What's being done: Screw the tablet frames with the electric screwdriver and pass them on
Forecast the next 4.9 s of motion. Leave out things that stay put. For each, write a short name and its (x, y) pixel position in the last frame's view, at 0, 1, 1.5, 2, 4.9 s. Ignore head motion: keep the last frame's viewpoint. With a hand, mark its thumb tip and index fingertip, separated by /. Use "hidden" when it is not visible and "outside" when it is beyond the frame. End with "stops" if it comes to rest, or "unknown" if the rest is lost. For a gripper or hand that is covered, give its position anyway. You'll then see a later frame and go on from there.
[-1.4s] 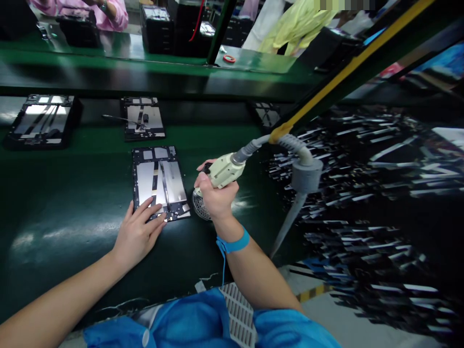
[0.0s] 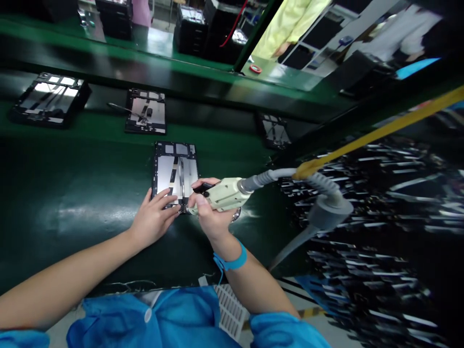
cream electric screwdriver: (225, 194) (254, 188) (245, 179) (246, 179) (236, 163)
black tablet frame with silver panel: (175, 176) (185, 176) (190, 178) (187, 177) (158, 114)
black tablet frame with silver panel: (146, 111) (146, 111) (146, 111) (146, 111) (154, 195)
left hand: (176, 212)/(182, 209) (174, 213)/(179, 210) (173, 213)/(178, 210) (174, 213)/(179, 208) (112, 192)/(112, 187)
right hand: (196, 193)/(201, 183) (222, 183)/(227, 176) (223, 177)/(227, 170) (226, 176)/(230, 172) (225, 168)/(232, 159)

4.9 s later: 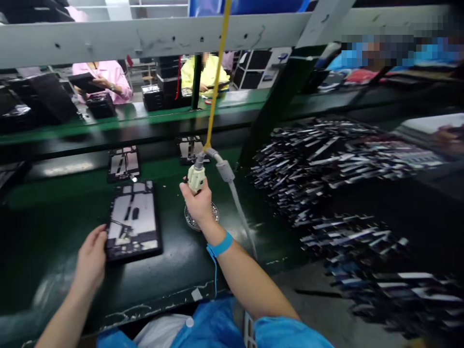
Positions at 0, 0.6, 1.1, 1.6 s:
cream electric screwdriver: (196, 178) (202, 173) (208, 174) (204, 176)
black tablet frame with silver panel: (134, 220) (152, 228) (156, 227) (159, 223)
left hand: (104, 228)/(106, 225) (172, 206)/(170, 208) (149, 168)/(147, 164) (140, 255)/(140, 243)
right hand: (181, 184)/(187, 176) (195, 180)/(199, 173) (197, 182)/(199, 180) (193, 185)/(196, 184)

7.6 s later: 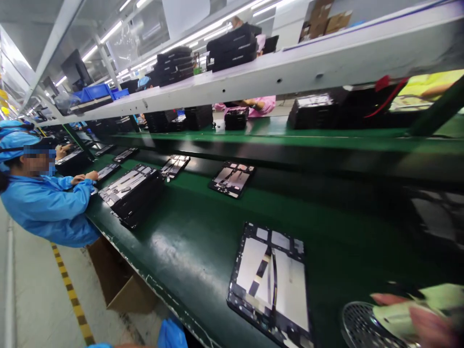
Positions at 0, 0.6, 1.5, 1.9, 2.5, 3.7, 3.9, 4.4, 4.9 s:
cream electric screwdriver: hidden outside outside (455, 325) outside outside outside (359, 332) (330, 327)
black tablet frame with silver panel: (270, 282) (270, 282) (273, 287) (272, 288) (271, 287) (283, 277) (283, 276) (280, 272) (279, 270)

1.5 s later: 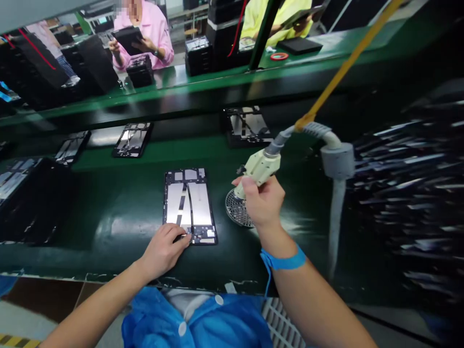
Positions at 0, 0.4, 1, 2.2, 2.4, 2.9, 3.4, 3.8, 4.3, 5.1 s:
cream electric screwdriver: (260, 168) (257, 169) (276, 168) (261, 184) (269, 186) (222, 201) (211, 209) (267, 194) (260, 188) (221, 200)
black tablet frame with silver panel: (188, 205) (188, 206) (188, 205) (194, 194) (194, 193) (192, 192) (191, 190) (195, 198) (193, 194) (194, 191)
left hand: (184, 242)/(192, 237) (182, 243)/(192, 237) (181, 242)/(191, 238) (191, 223)/(199, 220) (191, 224)/(200, 220) (191, 223)/(201, 220) (191, 227)/(198, 216) (193, 233)/(196, 227) (192, 228)/(194, 221) (196, 230)/(199, 218)
right hand: (241, 176)/(240, 176) (240, 177)/(239, 178) (248, 172)/(247, 163) (234, 182)/(241, 175) (236, 185)/(243, 177) (197, 204)/(201, 192) (189, 213)/(193, 201) (230, 191)/(237, 180) (232, 187)/(238, 178) (194, 204)/(199, 191)

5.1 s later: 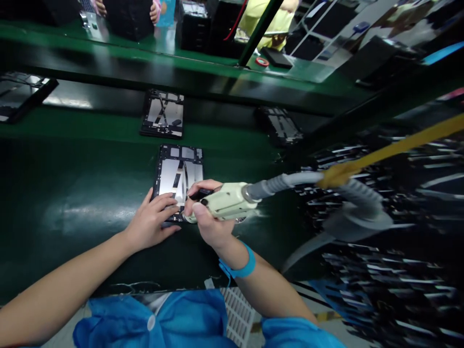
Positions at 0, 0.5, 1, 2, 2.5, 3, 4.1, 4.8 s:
cream electric screwdriver: (227, 201) (210, 204) (206, 206) (238, 197) (210, 184) (251, 179) (253, 175) (258, 176)
black tablet frame with silver panel: (180, 182) (179, 180) (181, 177) (159, 146) (133, 110) stops
black tablet frame with silver panel: (163, 114) (163, 114) (163, 114) (163, 114) (164, 143) (165, 169) (216, 221) (215, 216)
right hand: (193, 203)/(198, 187) (180, 208)/(186, 190) (177, 204)/(182, 191) (212, 196)/(217, 186) (199, 182)/(200, 178) (232, 179)/(231, 175) (232, 175)/(235, 169) (235, 175)/(238, 171)

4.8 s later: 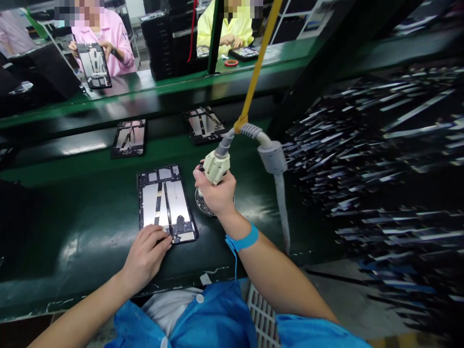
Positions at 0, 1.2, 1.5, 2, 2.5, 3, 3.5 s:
cream electric screwdriver: (215, 166) (227, 174) (191, 186) (182, 195) (221, 178) (221, 174) (212, 177)
black tablet frame with silver panel: (166, 204) (167, 187) (167, 186) (168, 185) (169, 188) (169, 188) (173, 186)
left hand: (165, 245)/(174, 239) (167, 220)/(173, 216) (169, 219)/(174, 215) (167, 219)/(174, 216) (168, 220)/(174, 215) (167, 221)/(174, 216) (173, 223)/(174, 209)
right hand: (195, 170)/(200, 166) (200, 178)/(205, 169) (170, 193)/(173, 181) (160, 202)/(163, 188) (194, 180)/(200, 172) (200, 175)/(205, 171) (185, 180)/(191, 172)

